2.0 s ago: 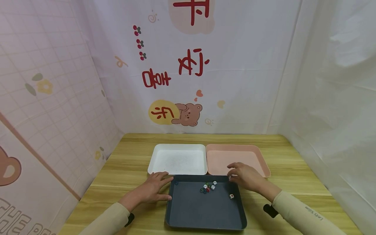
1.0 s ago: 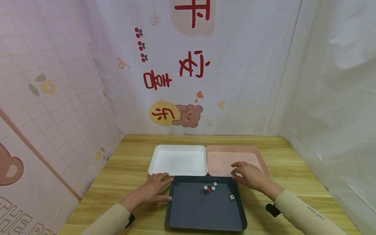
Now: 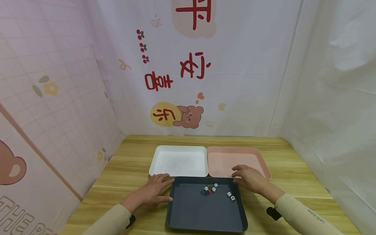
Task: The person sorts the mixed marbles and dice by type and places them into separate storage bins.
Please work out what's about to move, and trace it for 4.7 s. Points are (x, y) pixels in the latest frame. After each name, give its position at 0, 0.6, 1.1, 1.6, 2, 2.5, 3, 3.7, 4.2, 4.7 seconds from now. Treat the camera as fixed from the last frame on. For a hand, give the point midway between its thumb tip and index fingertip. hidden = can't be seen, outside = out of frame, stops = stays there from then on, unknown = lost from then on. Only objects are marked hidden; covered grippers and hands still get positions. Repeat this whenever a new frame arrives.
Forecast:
right hand: (234, 180) (235, 180) (230, 188) (227, 195) (229, 198) (232, 196) (228, 195) (225, 188) (229, 180) (235, 175)

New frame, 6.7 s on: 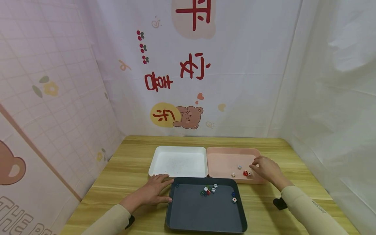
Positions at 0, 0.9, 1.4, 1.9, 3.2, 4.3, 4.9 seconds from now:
right hand: (252, 168) (245, 168) (239, 169) (234, 174) (230, 198) unknown

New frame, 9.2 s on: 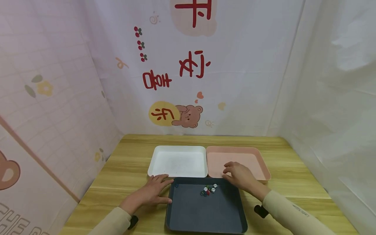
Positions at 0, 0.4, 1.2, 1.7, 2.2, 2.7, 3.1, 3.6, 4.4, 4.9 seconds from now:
blue marble: hidden hidden hidden hidden hidden hidden hidden hidden (206, 165) (196, 162)
right hand: (224, 176) (227, 185) (232, 193) (234, 195) (233, 193) (226, 187) (221, 179) (212, 171) (205, 165) (199, 163)

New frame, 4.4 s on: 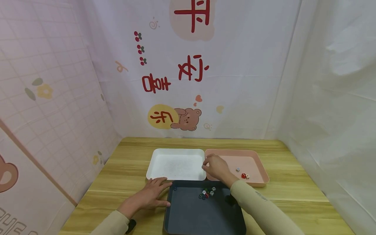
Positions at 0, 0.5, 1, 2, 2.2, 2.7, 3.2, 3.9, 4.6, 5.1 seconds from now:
blue marble: (204, 166) (200, 156) stops
right hand: (203, 168) (197, 165) (202, 165) (227, 185) (228, 192) (232, 197) (232, 197) (250, 167) (248, 172) (249, 173)

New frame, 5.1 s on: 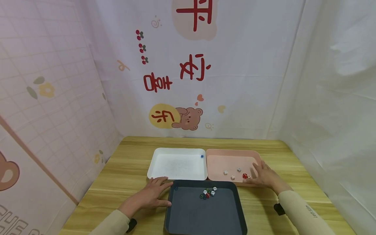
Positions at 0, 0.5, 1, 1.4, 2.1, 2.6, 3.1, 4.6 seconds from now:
teal-blue glass marble: (176, 189) (176, 189) (176, 189) (176, 189) hidden hidden hidden (172, 156)
left hand: (172, 195) (172, 194) (171, 193) (174, 189) (176, 190) (177, 185) (178, 184) (172, 160)

